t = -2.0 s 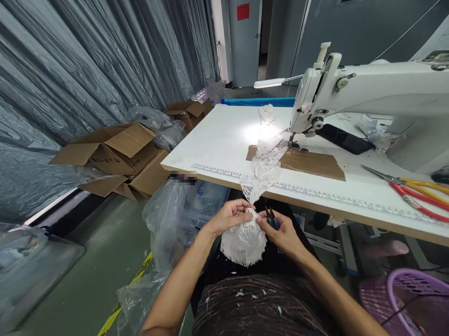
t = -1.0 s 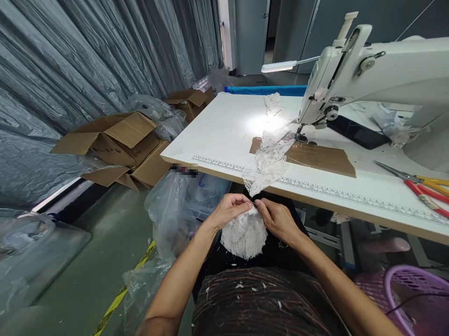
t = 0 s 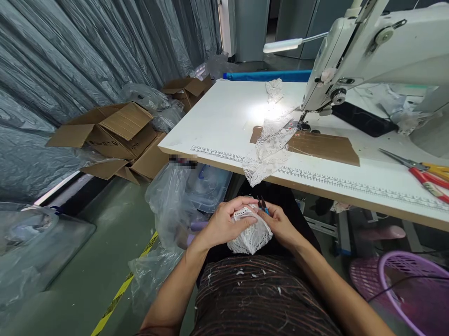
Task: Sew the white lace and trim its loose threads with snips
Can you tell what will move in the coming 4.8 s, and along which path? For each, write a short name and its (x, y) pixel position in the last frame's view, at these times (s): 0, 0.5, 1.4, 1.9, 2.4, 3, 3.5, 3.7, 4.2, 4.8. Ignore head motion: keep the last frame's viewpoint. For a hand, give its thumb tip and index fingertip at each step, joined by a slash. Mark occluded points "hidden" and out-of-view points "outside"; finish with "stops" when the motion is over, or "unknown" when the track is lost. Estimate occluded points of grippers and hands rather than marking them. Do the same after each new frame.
blue-handled thread snips: (265, 207) (269, 226) (276, 237) (277, 240) (264, 221) (252, 213) (249, 214) (261, 209) (277, 203) (267, 221)
bundle of white lace pieces: (249, 232) (249, 232) (245, 224) (248, 236) (247, 239) (243, 234) (243, 233) (244, 230) (243, 225) (241, 230)
chain of sewn white lace pieces: (271, 142) (271, 142) (272, 163) (272, 162) (271, 155) (270, 148) (271, 146) (271, 145) (272, 143) (273, 152)
left hand: (257, 223)/(258, 205) (249, 223)/(251, 211) (248, 253)/(247, 263) (261, 227)/(264, 224) (254, 233)/(251, 217) (248, 221)/(250, 220) (247, 218)/(247, 223) (246, 207)/(243, 201) (250, 193)/(248, 196) (244, 208)/(244, 195)
right hand: (254, 208)/(249, 214) (253, 226)/(250, 231) (258, 234)/(263, 252) (262, 241)/(254, 239) (264, 223)/(261, 237) (247, 211)/(249, 223) (250, 212)/(252, 223) (261, 206)/(257, 215) (265, 200)/(263, 204) (254, 218)/(249, 221)

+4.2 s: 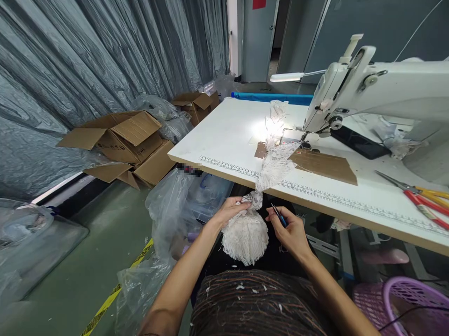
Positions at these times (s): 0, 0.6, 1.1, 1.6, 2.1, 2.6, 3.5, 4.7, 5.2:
blue-handled thread snips: (280, 217) (270, 233) (268, 226) (259, 218) (263, 217) (302, 214) (271, 232) (259, 228) (254, 226)
left hand: (253, 204)/(251, 207) (248, 219)/(248, 206) (257, 227)/(253, 231) (255, 224)/(253, 228) (259, 225)/(256, 229) (247, 236)/(247, 222) (253, 236)/(251, 217) (253, 232)/(253, 234) (251, 227)/(249, 232)
right hand: (269, 213)/(265, 216) (257, 230)/(252, 233) (270, 224)/(261, 240) (259, 217)/(255, 231) (259, 222)/(256, 231) (290, 216)/(285, 219) (258, 227)/(259, 229) (263, 229)/(263, 248) (254, 225)/(255, 239)

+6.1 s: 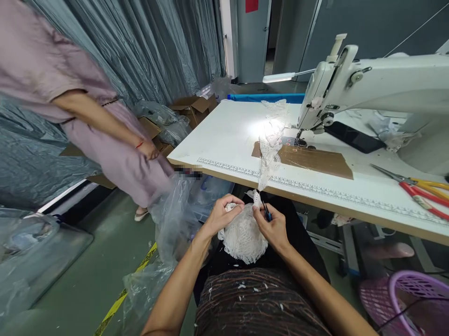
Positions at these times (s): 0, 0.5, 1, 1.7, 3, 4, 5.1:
blue-handled thread snips: (268, 214) (274, 241) (257, 210) (270, 226) (275, 233) (269, 248) (259, 219)
bundle of white lace pieces: (245, 237) (244, 244) (247, 241) (246, 241) (247, 240) (249, 246) (247, 241)
chain of sewn white lace pieces: (270, 152) (270, 165) (271, 159) (271, 159) (271, 159) (266, 173) (266, 163)
left hand: (245, 207)/(245, 207) (259, 225)/(258, 228) (257, 220)/(255, 224) (259, 227)/(257, 216) (251, 215)/(250, 205) (253, 228)/(257, 231) (252, 227)/(251, 232)
right hand: (254, 208)/(255, 217) (258, 238)/(260, 247) (260, 215)/(259, 229) (259, 229)/(260, 234) (264, 230)/(263, 229) (255, 249)/(255, 258) (257, 222)/(255, 236)

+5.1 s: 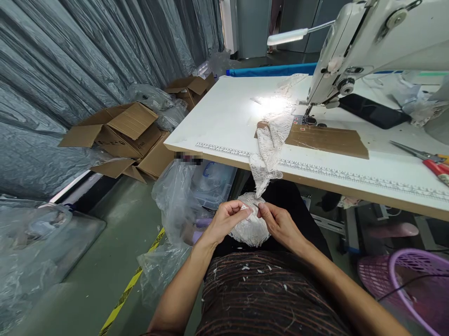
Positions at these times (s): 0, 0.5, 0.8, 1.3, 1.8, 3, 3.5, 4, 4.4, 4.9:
blue-handled thread snips: (262, 203) (266, 207) (281, 198) (283, 224) (273, 211) (290, 209) (276, 202) (273, 215) (270, 220) (267, 217)
single white lace piece: hidden hidden hidden hidden hidden (271, 220) (257, 227) (253, 217) (252, 214) (250, 214)
left hand: (255, 212)/(253, 217) (251, 207)/(250, 212) (258, 195)/(255, 193) (260, 209)/(266, 201) (263, 211)/(261, 213) (262, 217)/(262, 201) (260, 221)/(260, 213) (256, 216)/(250, 215) (253, 220)/(251, 208) (250, 219)/(246, 216)
right hand: (259, 207)/(257, 221) (267, 204)/(261, 214) (267, 195)/(268, 196) (266, 221)/(263, 224) (273, 209)/(270, 225) (275, 213)/(275, 217) (264, 202)/(263, 204) (259, 219)/(253, 219) (259, 222)/(256, 215) (256, 223)/(254, 219)

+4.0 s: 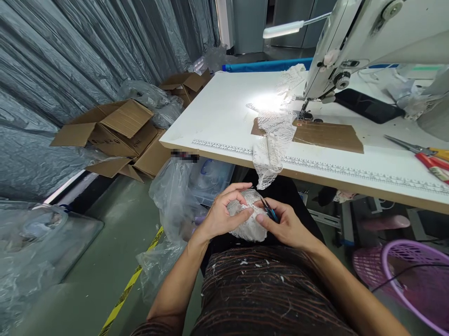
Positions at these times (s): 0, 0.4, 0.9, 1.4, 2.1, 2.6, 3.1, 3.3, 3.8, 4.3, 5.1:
left hand: (253, 212)/(248, 211) (250, 216)/(248, 205) (247, 215)/(243, 212) (246, 218)/(244, 216) (249, 211)/(243, 212) (248, 211)/(240, 196) (250, 209)/(246, 190) (250, 206)/(247, 188) (249, 202)/(246, 187) stops
right hand: (256, 215)/(250, 215) (256, 218)/(253, 211) (253, 219)/(251, 215) (254, 219)/(255, 222) (257, 219)/(259, 222) (258, 213)/(262, 216) (260, 210)/(254, 207) (261, 208)/(255, 207) (261, 207)/(256, 204) (260, 205)/(254, 203) (260, 204)/(254, 200)

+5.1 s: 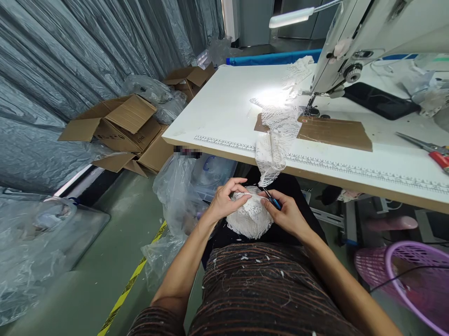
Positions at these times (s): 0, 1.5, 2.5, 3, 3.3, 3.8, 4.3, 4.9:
blue-handled thread snips: (273, 200) (400, 150) (282, 222) (267, 210) (265, 208) (288, 195) (294, 188) (287, 191)
chain of sewn white lace pieces: (277, 135) (275, 124) (274, 143) (275, 143) (274, 131) stops
single white lace piece: (253, 205) (341, 155) stops
left hand: (251, 197)/(247, 182) (248, 185)/(253, 183) (267, 217)/(255, 214) (264, 213)/(263, 216) (263, 210)/(261, 215) (257, 183)/(254, 181) (277, 181)/(269, 175) (261, 180)/(267, 182)
right hand: (262, 201)/(255, 197) (380, 146)/(381, 148) (269, 224)/(266, 224) (266, 207)/(269, 225) (266, 207)/(267, 221) (284, 196)/(279, 201) (287, 184)/(284, 180) (272, 190)/(269, 194)

